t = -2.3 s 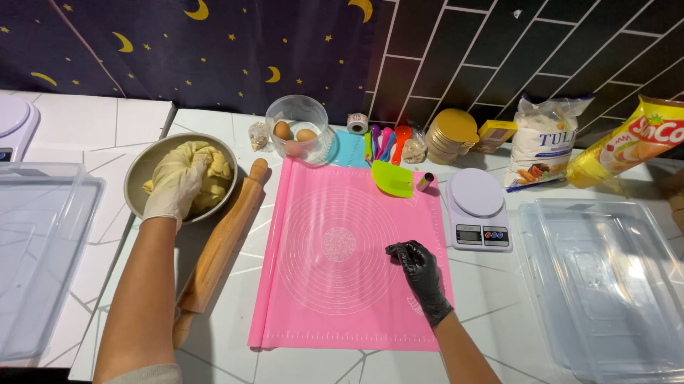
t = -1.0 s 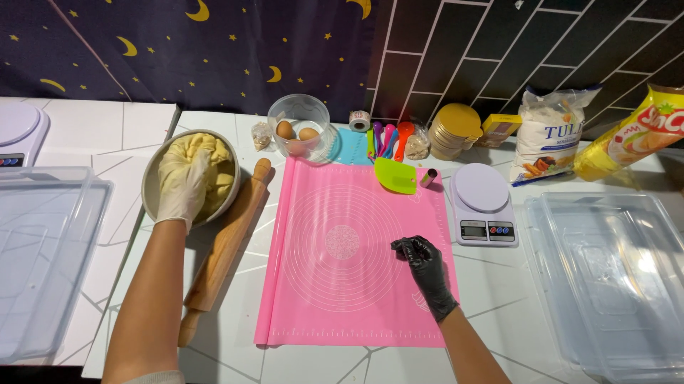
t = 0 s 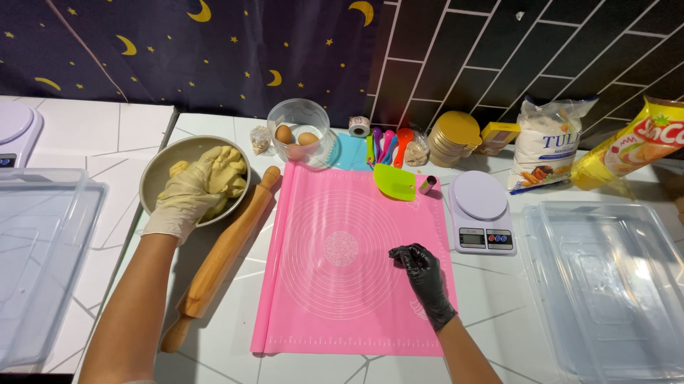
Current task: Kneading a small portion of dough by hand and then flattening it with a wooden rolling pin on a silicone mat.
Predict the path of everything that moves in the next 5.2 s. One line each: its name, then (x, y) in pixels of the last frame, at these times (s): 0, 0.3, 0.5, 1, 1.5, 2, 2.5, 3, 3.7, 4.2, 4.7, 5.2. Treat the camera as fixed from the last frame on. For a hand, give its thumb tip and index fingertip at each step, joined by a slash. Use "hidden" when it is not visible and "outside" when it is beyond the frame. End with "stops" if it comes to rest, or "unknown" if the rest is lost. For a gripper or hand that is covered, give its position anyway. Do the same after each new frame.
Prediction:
yellow dough portion: (219, 171) (200, 152) (181, 123) (374, 224) (383, 221) (376, 222) (373, 220) (370, 225) (372, 223) (371, 224) (380, 227) (378, 230)
small scrap of yellow dough: hidden hidden hidden (181, 171) (181, 171) (181, 171) (181, 171) (182, 169) (184, 167) (191, 146) (377, 203) hidden
left hand: (239, 193)/(229, 145) (222, 162)/(188, 137) (208, 122)/(196, 105) (381, 245)/(379, 212) (397, 230)/(379, 209) (390, 215)/(373, 211) (372, 215)/(371, 202) (184, 155)/(176, 146) (199, 171)/(185, 173) (229, 163)/(228, 149) (377, 217)/(390, 197) (376, 203)/(370, 189)
right hand: (398, 249)/(394, 256) (401, 246)/(397, 254) (400, 246)/(396, 255) (367, 235)/(383, 194) (404, 204)/(389, 201) (394, 204)/(387, 199) (384, 209)/(378, 197) (384, 207)/(376, 199) (384, 207)/(374, 201) (382, 207)/(374, 200) (389, 205)/(386, 197) (373, 214)/(372, 204)

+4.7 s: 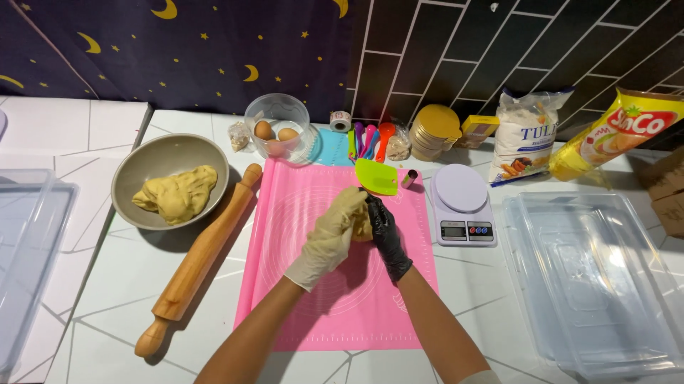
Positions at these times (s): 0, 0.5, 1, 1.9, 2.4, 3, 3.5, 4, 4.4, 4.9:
yellow dough portion: (359, 223) (358, 227) (352, 220) (352, 215) (353, 210) (353, 204) (349, 210) stops
left hand: (355, 213)/(368, 193) (354, 199)/(348, 185) (341, 192)/(360, 186) (349, 200)/(346, 182) (340, 186)/(352, 177) (334, 196)/(343, 180) (355, 197)/(349, 181) (351, 199)/(346, 182) (355, 197)/(355, 182) (325, 185)/(347, 176)
right hand: (368, 201)/(366, 193) (352, 210)/(352, 201) (355, 203)/(354, 196) (360, 201)/(358, 193) (347, 212)/(355, 190) (338, 221)/(361, 180) (359, 200)/(358, 190) (358, 204)/(357, 189) (373, 203)/(369, 184) (345, 211)/(352, 197)

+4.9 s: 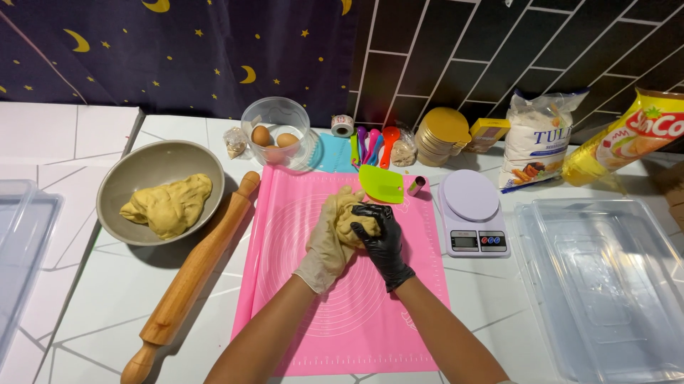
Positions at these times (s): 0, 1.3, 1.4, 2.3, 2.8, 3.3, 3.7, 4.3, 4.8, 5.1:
left hand: (328, 196)/(351, 186) (356, 204)/(352, 187) (359, 204)/(351, 184) (354, 205)/(358, 183) (351, 206)/(349, 186) (362, 208)/(361, 193) (373, 216)/(361, 189) (363, 208)/(363, 192) (362, 203)/(357, 211) (322, 191)/(354, 190)
right hand: (350, 223)/(356, 208) (381, 208)/(385, 192) (378, 205)/(384, 190) (362, 218)/(373, 191) (355, 216)/(365, 195) (366, 209)/(372, 191) (368, 211)/(372, 196) (378, 204)/(369, 197) (391, 206)/(378, 207) (348, 229)/(369, 200)

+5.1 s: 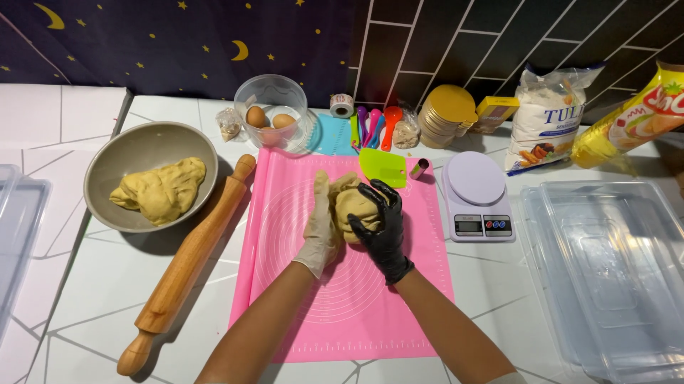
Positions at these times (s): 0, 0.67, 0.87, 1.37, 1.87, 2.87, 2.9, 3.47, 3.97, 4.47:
yellow dough portion: (356, 211) (364, 211) (365, 212) (353, 211) (378, 205) (344, 242) (342, 242) (347, 244) (377, 215) (334, 212)
left hand: (320, 174)/(354, 173) (371, 195)/(367, 176) (360, 191)/(359, 180) (334, 183)/(345, 177) (293, 168)/(318, 163) (284, 183)/(307, 172) (283, 186)/(305, 174) (337, 213)/(334, 194) (342, 220)/(342, 192) (344, 206)/(336, 179)
right hand: (348, 214)/(369, 184) (382, 189)/(378, 190) (393, 193)/(380, 191) (365, 209)/(365, 185) (369, 203)/(381, 176) (320, 218)/(327, 215) (321, 217)/(326, 210) (357, 211)/(350, 210) (373, 195)/(359, 204) (367, 202)/(368, 183)

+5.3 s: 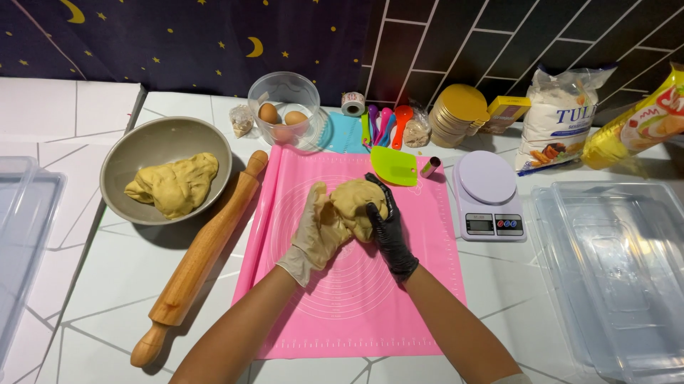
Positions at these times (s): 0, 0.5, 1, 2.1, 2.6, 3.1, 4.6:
yellow dough portion: (358, 207) (350, 206) (346, 209) (347, 202) (358, 208) (365, 217) (384, 206)
left hand: (326, 183)/(352, 184) (334, 200)/(334, 192) (332, 198)/(332, 194) (324, 177)/(351, 182) (351, 199)/(355, 195) (367, 207)/(367, 190) (355, 201)/(351, 175)
right hand: (358, 201)/(374, 173) (345, 218)/(365, 182) (355, 214)/(361, 182) (336, 222)/(363, 178) (368, 200)/(374, 178) (393, 194)/(371, 184) (395, 187)/(384, 173)

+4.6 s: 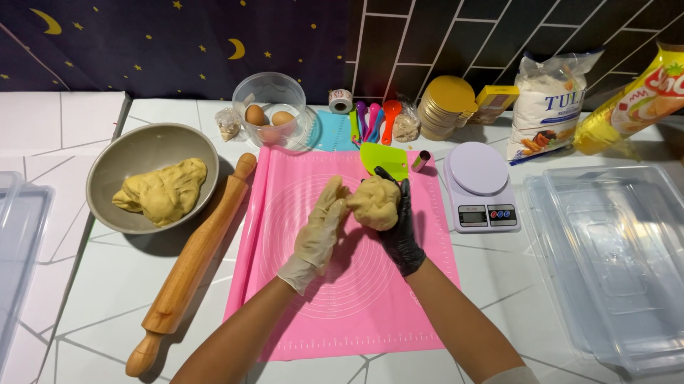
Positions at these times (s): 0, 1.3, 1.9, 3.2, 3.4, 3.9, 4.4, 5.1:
yellow dough portion: (375, 203) (335, 201) (337, 204) (334, 215) (340, 220) (337, 217) (339, 219) (356, 213)
left hand: (343, 200)/(339, 174) (335, 195)/(335, 192) (354, 206)/(336, 186) (327, 188)/(343, 195) (339, 187)/(336, 199) (341, 201)/(334, 203) (315, 185)/(346, 191) (346, 191)/(352, 180)
right hand: (384, 183)/(373, 170) (327, 219)/(344, 176) (354, 198)/(353, 173) (341, 209)/(339, 187) (342, 207)/(337, 189) (343, 215)/(339, 189) (324, 245)/(330, 201) (363, 192)/(356, 178)

